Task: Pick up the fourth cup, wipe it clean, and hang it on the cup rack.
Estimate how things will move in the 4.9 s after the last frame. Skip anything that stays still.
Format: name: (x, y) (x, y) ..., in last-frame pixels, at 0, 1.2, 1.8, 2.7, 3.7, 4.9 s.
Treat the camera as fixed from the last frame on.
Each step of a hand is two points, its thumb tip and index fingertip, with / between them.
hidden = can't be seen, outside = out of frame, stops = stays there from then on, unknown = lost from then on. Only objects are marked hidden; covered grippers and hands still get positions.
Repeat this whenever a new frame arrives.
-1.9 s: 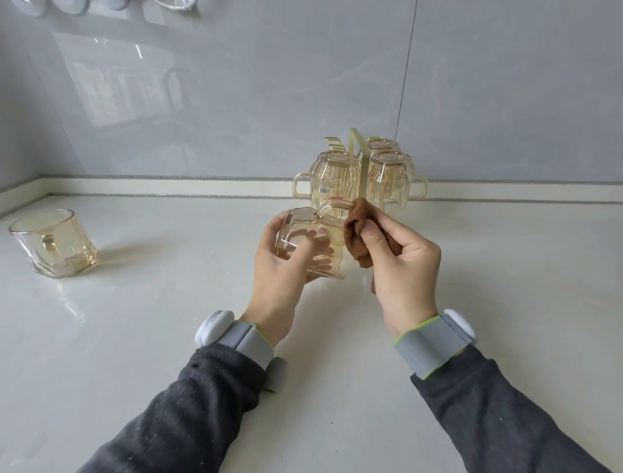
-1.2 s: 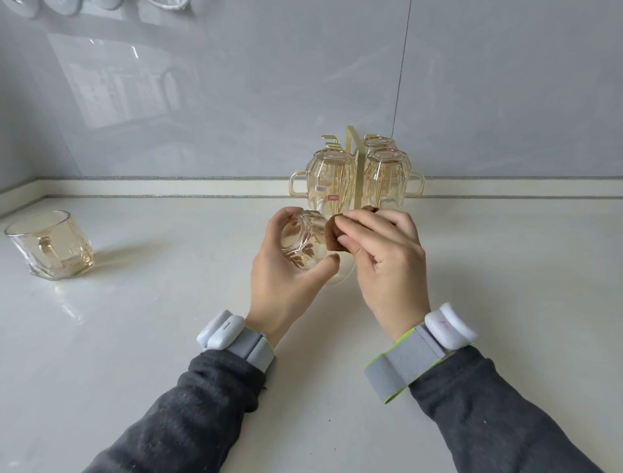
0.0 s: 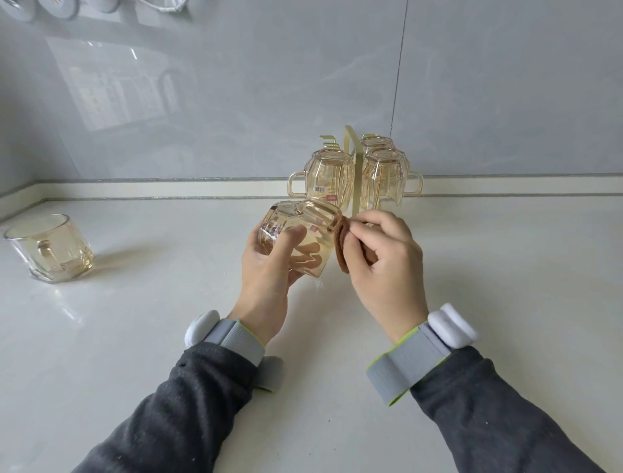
amber glass cup with handle: (301, 237) (307, 237) (318, 247) (290, 238) (321, 253) (332, 254)
brown cloth: (343, 244) (377, 232) (361, 232) (301, 241) (340, 243) (353, 240)
left hand: (304, 230)/(294, 225) (295, 220)/(306, 224) (304, 228)/(324, 232) (279, 221)/(310, 228) (315, 230)/(333, 238) (325, 219)/(342, 231)
right hand: (359, 226)/(348, 228) (388, 222)/(389, 215) (369, 217)/(358, 198) (320, 266)/(295, 242) (343, 228)/(340, 203) (358, 222)/(348, 200)

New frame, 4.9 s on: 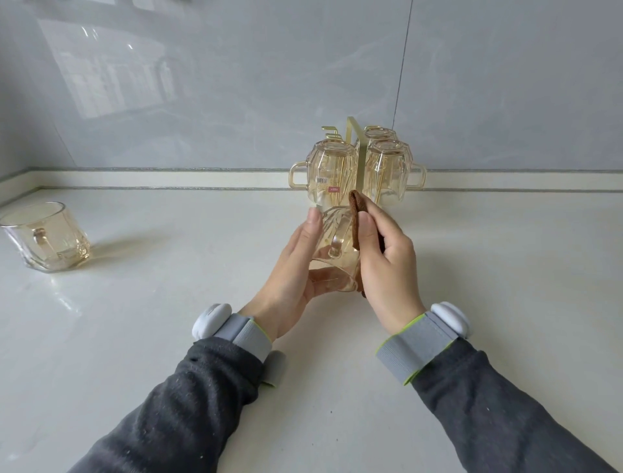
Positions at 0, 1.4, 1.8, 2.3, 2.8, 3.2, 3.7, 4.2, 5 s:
amber glass cup with handle: (335, 246) (326, 237) (318, 232) (294, 212) (334, 235) (309, 226) (317, 228) (331, 234) (324, 232)
brown cloth: (356, 232) (373, 227) (344, 227) (297, 232) (364, 243) (315, 222) (346, 220) (363, 238) (360, 230)
left hand: (329, 210)/(344, 223) (311, 227)/(322, 229) (305, 224)/(316, 226) (275, 211)/(301, 214) (308, 224)/(321, 223) (299, 221)/(315, 220) (298, 212)/(318, 215) (300, 210)/(324, 223) (312, 216)/(329, 236)
right hand: (362, 214)/(352, 191) (368, 233)/(360, 197) (353, 229)/(347, 197) (330, 250)/(303, 222) (381, 214)/(366, 190) (337, 237)/(321, 206) (358, 224)/(349, 193) (373, 218)/(376, 197) (372, 215)/(368, 192)

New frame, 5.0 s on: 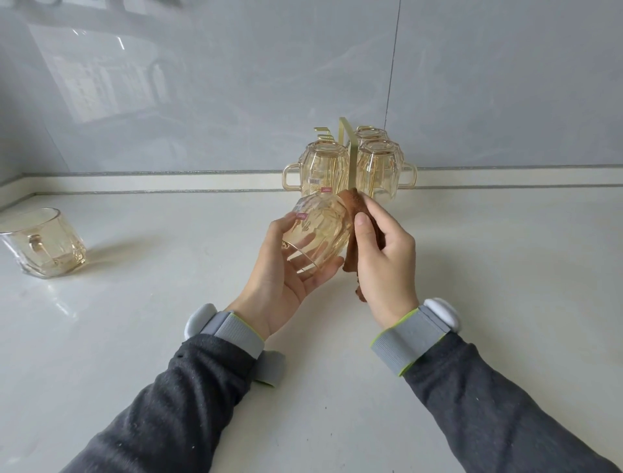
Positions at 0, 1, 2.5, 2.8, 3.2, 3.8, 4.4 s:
amber glass cup with handle: (317, 232) (302, 221) (326, 230) (325, 229) (329, 229) (323, 226) (302, 219)
brown cloth: (352, 230) (312, 217) (359, 232) (358, 235) (360, 235) (358, 217) (294, 225)
left hand: (305, 216)/(322, 237) (290, 211)/(312, 219) (305, 218)/(323, 222) (306, 215)/(320, 222) (307, 212)/(313, 214) (307, 213)/(328, 228) (292, 212)/(318, 226)
right hand: (363, 215)/(359, 192) (345, 236)/(320, 208) (370, 213)/(363, 187) (371, 214)/(368, 190) (373, 213)/(372, 188) (370, 210)/(366, 188) (322, 244)/(301, 220)

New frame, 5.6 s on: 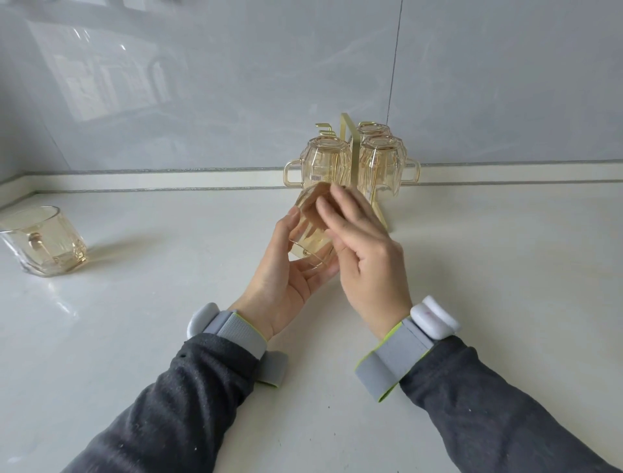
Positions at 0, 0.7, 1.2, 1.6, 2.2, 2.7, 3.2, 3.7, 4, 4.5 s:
amber glass cup with handle: (314, 226) (332, 222) (336, 225) (338, 223) (333, 228) (330, 231) (294, 211) (335, 229) (332, 230) (290, 203)
brown cloth: (313, 207) (364, 213) (369, 219) (369, 222) (368, 224) (357, 218) (285, 234) (367, 221) (353, 200) (291, 222)
left hand: (304, 210)/(323, 221) (313, 210)/(336, 222) (305, 204)/(340, 222) (295, 206)/(335, 216) (337, 221)/(321, 227) (311, 210)/(331, 240) (275, 203)/(310, 216) (316, 214)/(328, 234) (317, 214)/(327, 233) (271, 198)/(310, 210)
right hand: (340, 227)/(325, 198) (375, 204)/(367, 178) (383, 200)/(374, 176) (386, 199)/(376, 178) (379, 203)/(373, 185) (369, 205)/(362, 182) (315, 246)/(287, 231) (382, 204)/(374, 184) (367, 209)/(361, 182) (324, 239)/(299, 219)

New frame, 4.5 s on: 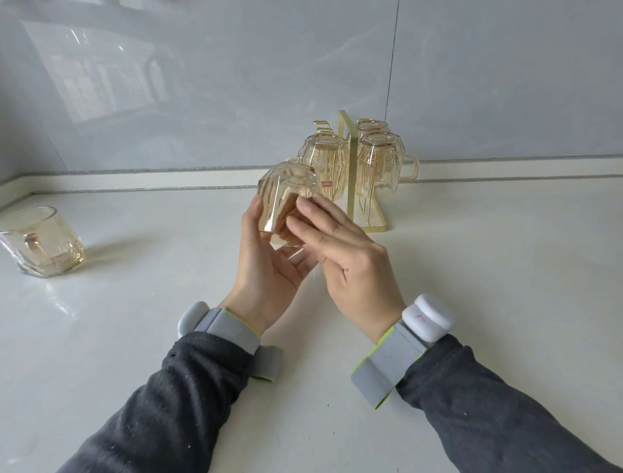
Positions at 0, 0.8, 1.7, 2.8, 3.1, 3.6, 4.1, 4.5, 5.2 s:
amber glass cup with handle: (288, 201) (327, 217) (312, 215) (312, 215) (316, 218) (281, 203) (335, 227) (324, 225) (331, 244)
brown cloth: (289, 220) (366, 220) (332, 199) (342, 208) (348, 208) (286, 222) (370, 223) (377, 220) (338, 199)
left hand: (269, 196)/(308, 208) (292, 200)/(330, 225) (297, 207)/(320, 213) (317, 207)/(320, 217) (320, 208)/(324, 220) (269, 197)/(296, 206) (333, 227)/(334, 218) (323, 219)/(319, 215) (355, 276)/(329, 216)
right hand: (322, 237)/(297, 217) (372, 203)/(364, 182) (335, 223)/(343, 180) (346, 212)/(352, 179) (353, 211)/(359, 180) (305, 240)/(298, 204) (386, 208)/(364, 193) (395, 213)/(382, 194) (358, 201)/(339, 188)

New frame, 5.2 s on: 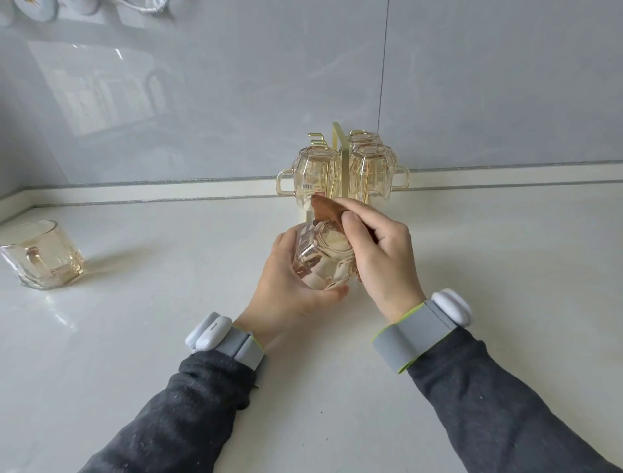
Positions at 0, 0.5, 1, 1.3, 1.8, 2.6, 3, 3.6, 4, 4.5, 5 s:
amber glass cup with handle: (323, 254) (287, 250) (319, 246) (308, 253) (303, 234) (295, 189) (312, 121) (315, 71) (309, 106) (310, 131) (309, 152)
brown cloth: (328, 211) (278, 224) (339, 218) (296, 222) (339, 225) (361, 217) (342, 142) (334, 106) (341, 121) (336, 140) hidden
left hand: (347, 284)/(321, 227) (328, 255)/(299, 231) (331, 279)/(306, 216) (338, 276)/(313, 233) (330, 267)/(299, 221) (327, 218)/(281, 171) (338, 158)/(289, 102) (278, 105)/(280, 64) (281, 100)/(288, 72) (277, 129)/(284, 131) (281, 155)/(285, 158)
right hand: (348, 212)/(329, 200) (311, 241)/(296, 222) (353, 211)/(335, 197) (320, 230)/(305, 210) (353, 223)/(343, 202) (364, 155)/(368, 177) (278, 50)/(334, 133) (297, 74)/(330, 66) (305, 114)/(302, 75) (314, 144)/(311, 101) (318, 153)/(308, 127)

